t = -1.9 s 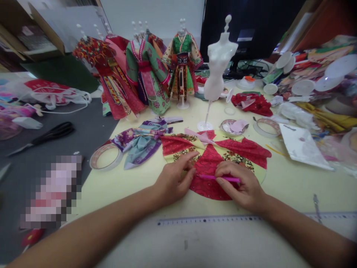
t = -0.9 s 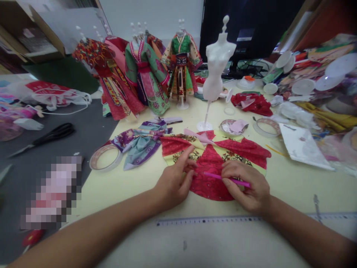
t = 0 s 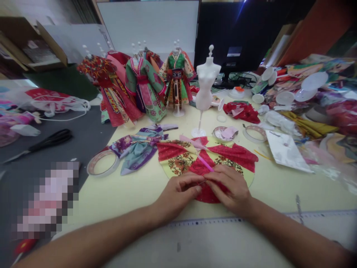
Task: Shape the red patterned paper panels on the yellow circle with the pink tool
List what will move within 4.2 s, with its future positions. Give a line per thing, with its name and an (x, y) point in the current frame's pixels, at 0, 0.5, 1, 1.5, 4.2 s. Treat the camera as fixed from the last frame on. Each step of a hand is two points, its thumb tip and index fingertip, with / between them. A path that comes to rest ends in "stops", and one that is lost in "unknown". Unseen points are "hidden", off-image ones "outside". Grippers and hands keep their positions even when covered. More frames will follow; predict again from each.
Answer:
pink pen-shaped craft tool: (210, 169) (208, 174) (209, 179) (208, 179) (208, 199)
left hand: (202, 189)/(208, 181) (202, 189)/(208, 186) (203, 192)/(209, 191) (203, 196)/(211, 192) (208, 222)/(210, 222)
right hand: (212, 182)/(205, 178) (210, 186)/(205, 187) (213, 191)/(208, 193) (214, 194)/(210, 196) (213, 213)/(208, 219)

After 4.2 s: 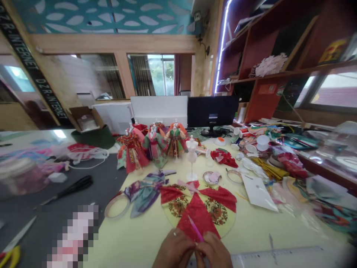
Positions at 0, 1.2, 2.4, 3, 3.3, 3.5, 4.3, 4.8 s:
pink pen-shaped craft tool: (198, 233) (197, 204) (193, 213) (199, 207) (201, 208) (199, 212) (197, 220) (198, 221)
left hand: (195, 246)/(197, 249) (188, 210)/(187, 204) (184, 214)/(186, 203) (184, 209)/(181, 202) stops
right hand: (202, 245)/(198, 251) (197, 211)/(194, 209) (193, 225)/(186, 213) (199, 220)/(192, 206) (203, 219)/(195, 206) (201, 220)/(194, 207) (201, 226)/(194, 219) (202, 227)/(194, 220)

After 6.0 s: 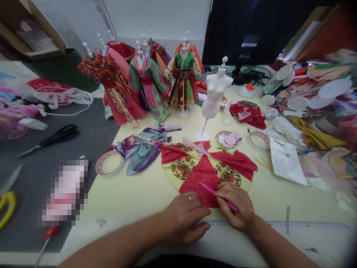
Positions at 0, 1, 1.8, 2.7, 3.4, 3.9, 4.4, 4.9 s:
pink pen-shaped craft tool: (218, 196) (225, 196) (224, 197) (227, 194) (226, 194) (228, 184) (217, 185) (216, 193)
left hand: (209, 226)/(211, 216) (208, 227)/(210, 216) (207, 215)/(212, 199) (215, 219)/(212, 191) (215, 217)/(212, 190) (200, 191)/(206, 185) (207, 199)/(213, 195) (209, 205)/(213, 198)
right hand: (221, 199)/(215, 196) (226, 198)/(222, 197) (224, 198)/(219, 197) (228, 196)/(224, 194) (227, 194)/(224, 193) (224, 190)/(218, 184) (214, 195)/(209, 190) (212, 199)/(208, 197)

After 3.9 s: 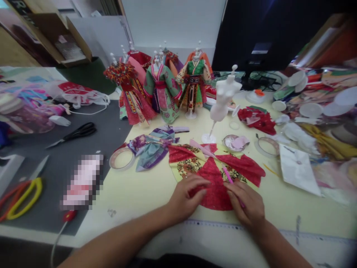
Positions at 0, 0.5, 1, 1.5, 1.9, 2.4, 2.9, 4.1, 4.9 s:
pink pen-shaped craft tool: (234, 186) (222, 186) (221, 194) (220, 194) (221, 191) (220, 191) (218, 190) (222, 188) (215, 189)
left hand: (206, 190)/(211, 185) (212, 199)/(218, 196) (214, 204)/(218, 198) (216, 204)/(218, 197) (214, 207)/(218, 194) (211, 201)/(214, 202) (209, 200)/(211, 203) (202, 187)/(203, 190) (205, 190)/(200, 181)
right hand: (230, 192)/(224, 185) (219, 196)/(215, 190) (217, 200)/(213, 197) (217, 202)/(214, 199) (218, 202)/(216, 202) (217, 202)/(214, 200) (217, 203)/(214, 204) (221, 204)/(217, 207) (215, 205)/(206, 189)

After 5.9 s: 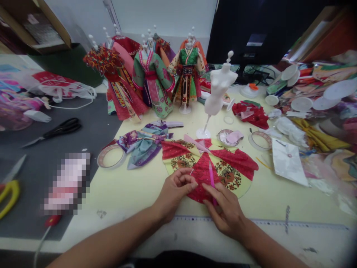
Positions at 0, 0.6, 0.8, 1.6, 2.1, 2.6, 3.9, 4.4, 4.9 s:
pink pen-shaped craft tool: (213, 185) (219, 200) (219, 203) (217, 202) (218, 201) (222, 191) (214, 185) (212, 183) (210, 182)
left hand: (198, 183)/(192, 170) (193, 179)/(188, 168) (193, 179)/(188, 167) (194, 180)/(189, 169) (195, 180)/(189, 169) (187, 170)/(184, 162) (189, 167)/(195, 155) stops
right hand: (209, 201)/(205, 185) (223, 211)/(215, 199) (223, 212)/(216, 203) (221, 211)/(214, 202) (223, 209)/(215, 201) (225, 197)/(220, 190) (218, 191)/(212, 187) (214, 188)/(209, 183) (212, 186)/(207, 181)

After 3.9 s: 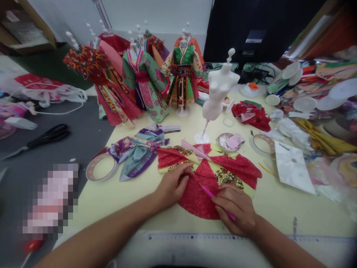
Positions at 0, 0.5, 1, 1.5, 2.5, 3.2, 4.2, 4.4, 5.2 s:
pink pen-shaped craft tool: (215, 199) (213, 197) (210, 195) (209, 194) (214, 196) (210, 192) stops
left hand: (187, 178)/(194, 164) (187, 178)/(194, 165) (188, 178)/(194, 166) (188, 178)/(194, 166) (189, 182)/(196, 159) (187, 178)/(189, 155) stops
right hand: (219, 206)/(212, 203) (215, 202)/(209, 197) (213, 200)/(207, 195) (213, 199)/(207, 194) (216, 201)/(210, 197) (213, 198)/(207, 193) (215, 200)/(208, 194) (215, 199)/(208, 194) (215, 201)/(206, 197)

